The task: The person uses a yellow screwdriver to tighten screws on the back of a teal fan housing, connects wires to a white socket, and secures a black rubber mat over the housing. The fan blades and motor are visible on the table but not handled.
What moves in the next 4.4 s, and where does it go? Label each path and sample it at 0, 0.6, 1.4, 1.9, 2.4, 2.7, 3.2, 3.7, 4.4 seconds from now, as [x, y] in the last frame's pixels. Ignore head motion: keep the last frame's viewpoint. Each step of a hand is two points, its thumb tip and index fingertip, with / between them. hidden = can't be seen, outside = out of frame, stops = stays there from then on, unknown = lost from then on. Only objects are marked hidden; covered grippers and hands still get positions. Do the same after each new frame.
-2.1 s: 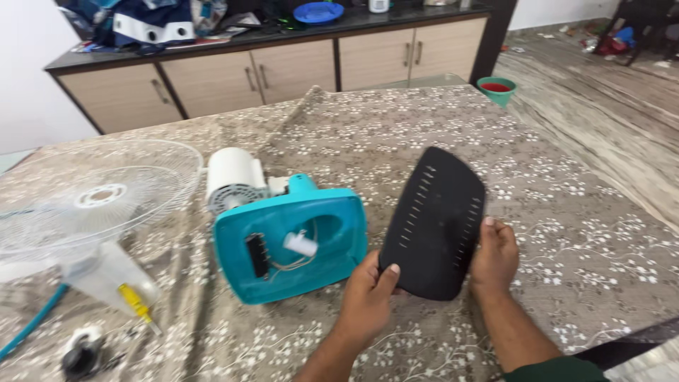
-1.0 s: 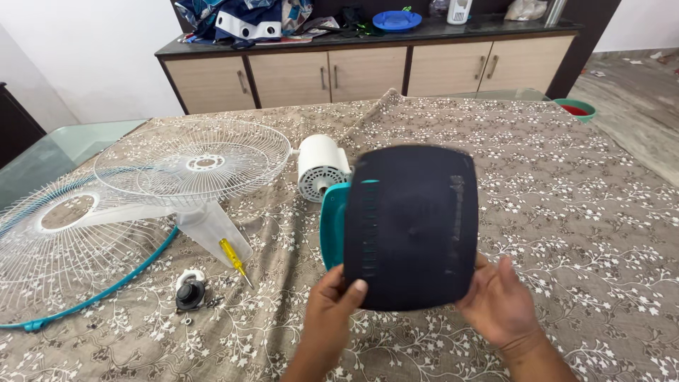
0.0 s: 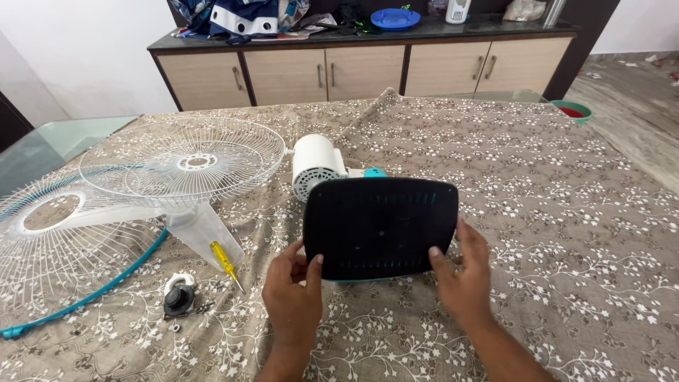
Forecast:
left hand: [319, 258]/[302, 239] [324, 258]/[309, 241] [321, 249]/[308, 244] [320, 244]/[313, 238] [318, 246]/[311, 229] [318, 201]/[303, 184] [331, 191]/[323, 188] [333, 225]/[308, 208] [330, 253]/[311, 232]
right hand: [433, 248]/[456, 215] [430, 249]/[459, 212] [425, 247]/[452, 227] [421, 247]/[435, 233] [428, 241]/[446, 220] [429, 201]/[441, 184] [414, 197]/[424, 186] [417, 215]/[432, 200] [416, 244]/[441, 210]

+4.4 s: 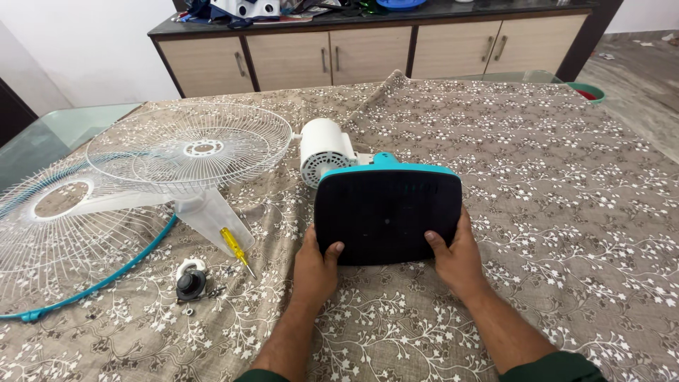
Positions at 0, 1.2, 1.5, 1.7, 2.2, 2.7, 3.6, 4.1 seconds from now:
left hand: [341, 240]/[322, 220] [185, 298]/[177, 294] [194, 298]/[182, 290] [185, 300]/[175, 289] [173, 295]/[174, 283] [222, 268]/[221, 264] [259, 295]/[259, 283] [200, 296]/[199, 280]
right hand: [426, 231]/[451, 197] [257, 303]/[252, 283] [258, 314]/[257, 288] [257, 315]/[257, 292] [255, 315]/[257, 295] [259, 310]/[262, 295] [268, 292]/[272, 282] [266, 300]/[269, 287]

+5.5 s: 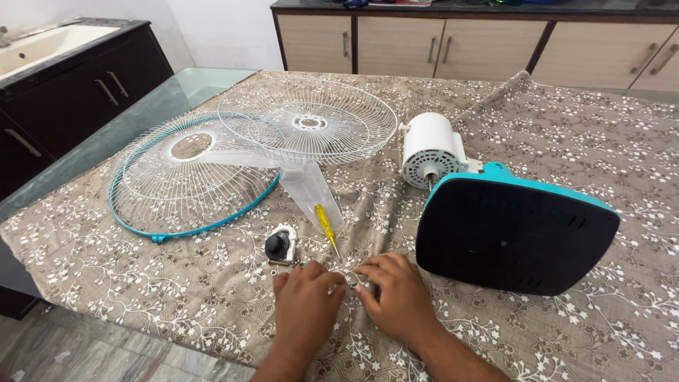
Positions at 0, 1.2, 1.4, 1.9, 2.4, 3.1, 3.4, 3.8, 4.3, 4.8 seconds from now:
small silver screw: hidden hidden hidden [358, 293] [410, 294] [438, 286] [428, 273] [425, 268] stops
left hand: [343, 288]/[340, 283] [298, 274]/[287, 257] [273, 276]/[261, 258] [270, 278]/[262, 268] [276, 278]/[267, 270] [406, 277]/[400, 240] [412, 282]/[406, 241] [411, 282]/[409, 244] [413, 283]/[409, 244] [401, 278]/[396, 246]
right hand: [360, 289]/[358, 271] [355, 298]/[351, 276] [355, 298]/[353, 283] [353, 300]/[362, 288] [409, 294]/[410, 287] [435, 292]/[435, 287] [428, 276]/[432, 272] [426, 270]/[431, 271] [424, 269]/[439, 276] [424, 272]/[443, 275]

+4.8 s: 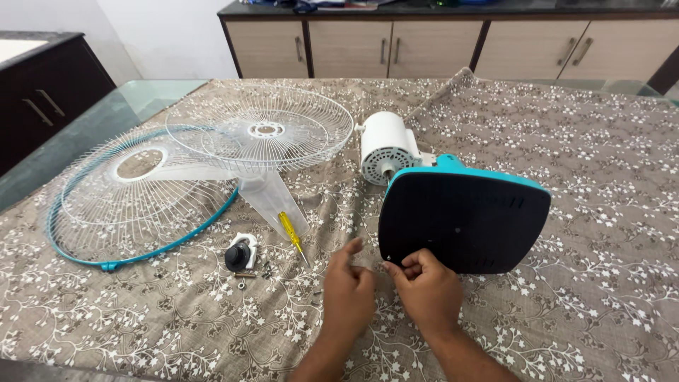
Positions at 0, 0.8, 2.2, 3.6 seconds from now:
yellow screwdriver: [292, 233] [296, 235] [393, 307] [397, 305]
left hand: [364, 273]/[358, 243] [288, 261]/[282, 245] [384, 260]/[379, 230] [386, 259]/[379, 238]
right hand: [386, 264]/[404, 265] [404, 294]/[410, 293] [394, 301]/[391, 296] [404, 287]/[391, 301]

